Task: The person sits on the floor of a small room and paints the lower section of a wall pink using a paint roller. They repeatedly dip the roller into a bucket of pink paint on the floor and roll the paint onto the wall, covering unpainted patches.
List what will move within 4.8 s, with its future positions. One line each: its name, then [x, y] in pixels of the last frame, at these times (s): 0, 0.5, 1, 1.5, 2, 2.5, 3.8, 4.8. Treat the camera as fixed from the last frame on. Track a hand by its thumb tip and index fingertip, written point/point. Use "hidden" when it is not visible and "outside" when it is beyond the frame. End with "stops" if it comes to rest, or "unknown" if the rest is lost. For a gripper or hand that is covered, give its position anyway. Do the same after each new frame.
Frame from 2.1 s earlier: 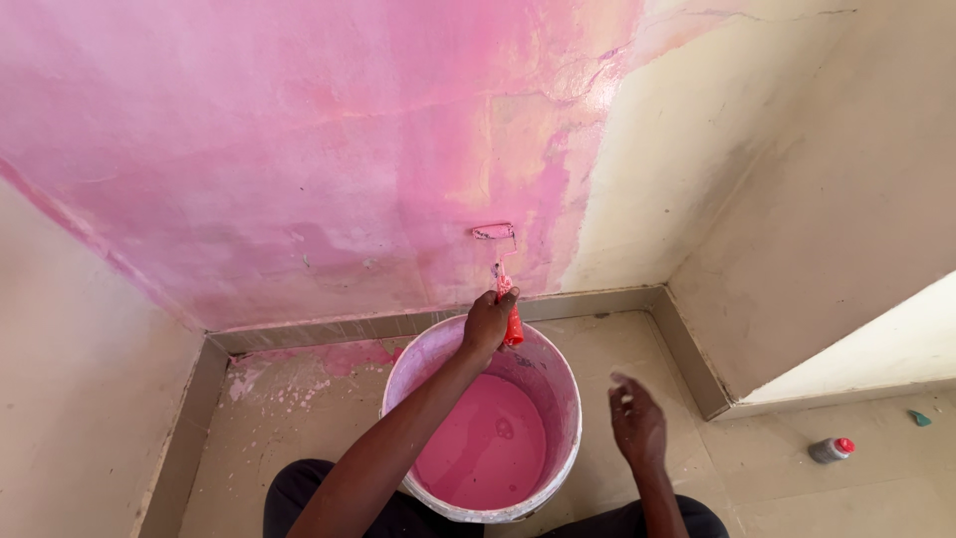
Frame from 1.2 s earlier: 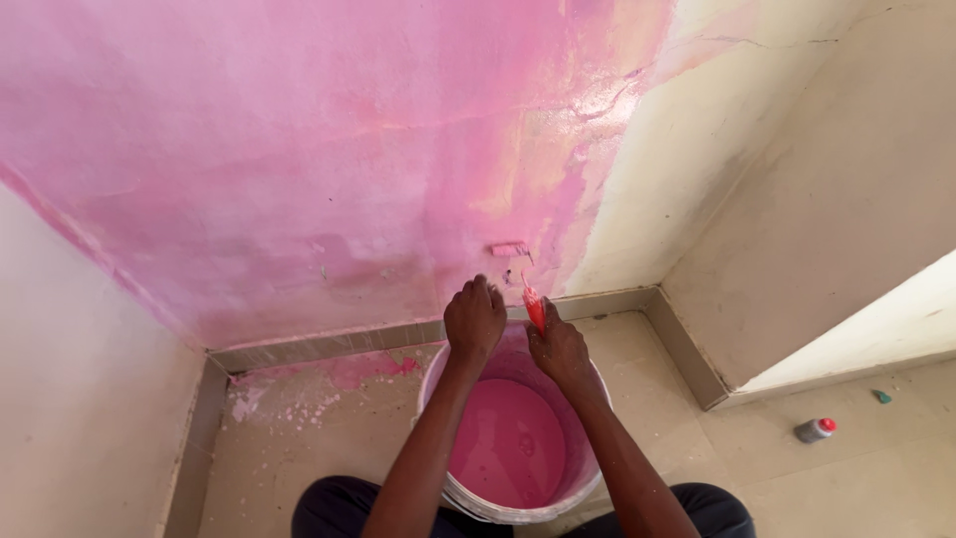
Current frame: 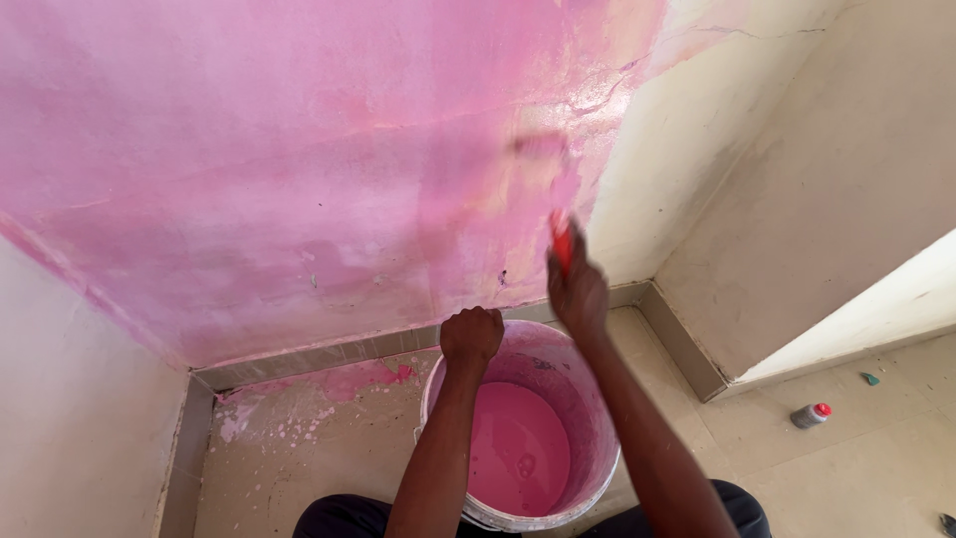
small paint roller with red handle: [557, 206] [570, 245] [612, 130] [570, 244] [585, 197] [561, 282] [575, 292] [642, 148]
right hand: [551, 249]/[578, 218] [571, 285]/[592, 253] [601, 189]/[631, 155] [571, 285]/[591, 254] [579, 247]/[604, 215] [571, 315]/[583, 293] [578, 298]/[587, 290] [655, 184]/[671, 155]

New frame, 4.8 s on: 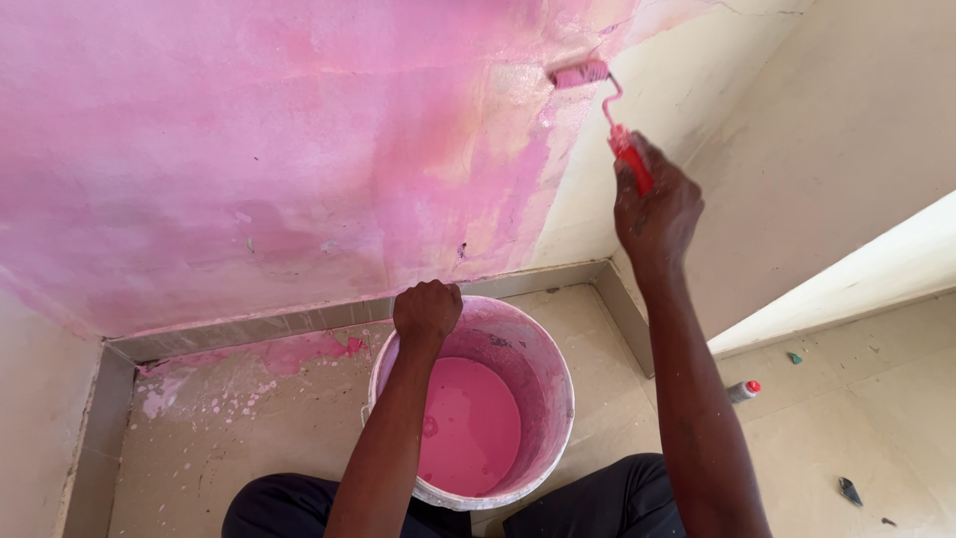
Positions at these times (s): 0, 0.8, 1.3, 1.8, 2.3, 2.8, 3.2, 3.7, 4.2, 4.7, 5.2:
small paint roller with red handle: [612, 124] [617, 134] [598, 105] [624, 37] [581, 128] [603, 97] [543, 250] [520, 293] [521, 248] [516, 190] [517, 173]
white bucket of pink paint: [471, 400] [473, 402] [472, 403] [470, 405] [468, 405] [466, 406] [461, 409] [453, 414] [441, 414] [454, 410] [477, 397]
left hand: [451, 285]/[438, 311] [451, 285]/[440, 313] [450, 286]/[438, 314] [448, 287]/[438, 316] [446, 287]/[435, 313] [444, 289]/[433, 315] [441, 289]/[428, 314] [432, 292]/[419, 318] [421, 294]/[407, 318] [436, 288]/[422, 312] [453, 281]/[442, 306]
right hand: [623, 162]/[641, 133] [643, 176]/[626, 162] [623, 145]/[601, 138] [629, 79]/[605, 86] [579, 165]/[568, 177] [599, 141]/[593, 153] [543, 272]/[548, 277] [519, 308]/[525, 315] [525, 275]/[525, 263] [520, 235]/[536, 216] [523, 216]/[537, 199]

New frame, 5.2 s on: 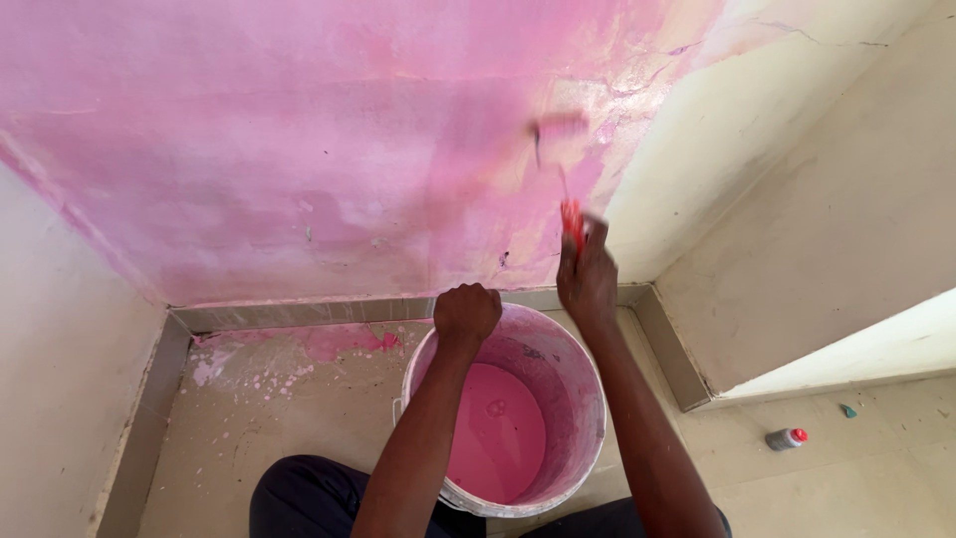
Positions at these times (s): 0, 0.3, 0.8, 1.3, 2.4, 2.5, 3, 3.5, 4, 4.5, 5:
small paint roller with red handle: [566, 188] [566, 170] [546, 236] [530, 237] [513, 248] [517, 229] [505, 220] [540, 185] [520, 243] [542, 143] [526, 261]
right hand: [568, 231]/[584, 215] [564, 214]/[584, 192] [551, 265]/[566, 244] [531, 269]/[549, 249] [516, 281]/[531, 259] [518, 263]/[535, 239] [501, 262]/[522, 240] [536, 226]/[556, 204] [519, 272]/[537, 252] [536, 192]/[558, 170] [526, 294]/[541, 275]

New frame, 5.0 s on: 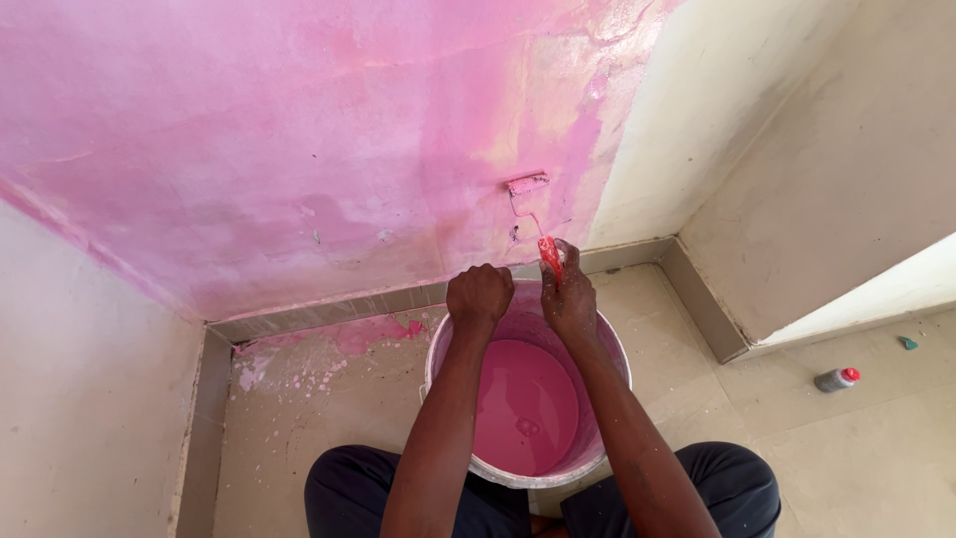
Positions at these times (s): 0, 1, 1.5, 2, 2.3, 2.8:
small paint roller with red handle: [541, 230] [554, 178] [569, 257] [560, 379] [544, 378] [594, 242]
left hand: [501, 267]/[492, 294] [502, 265]/[493, 294] [505, 274]/[496, 285] [474, 294]/[464, 306] [473, 293]/[463, 305] [466, 296]/[449, 306]
right hand: [545, 264]/[558, 242] [553, 217]/[570, 195] [573, 297]/[590, 266] [587, 385]/[570, 366] [569, 383]/[559, 369] [612, 276]/[619, 260]

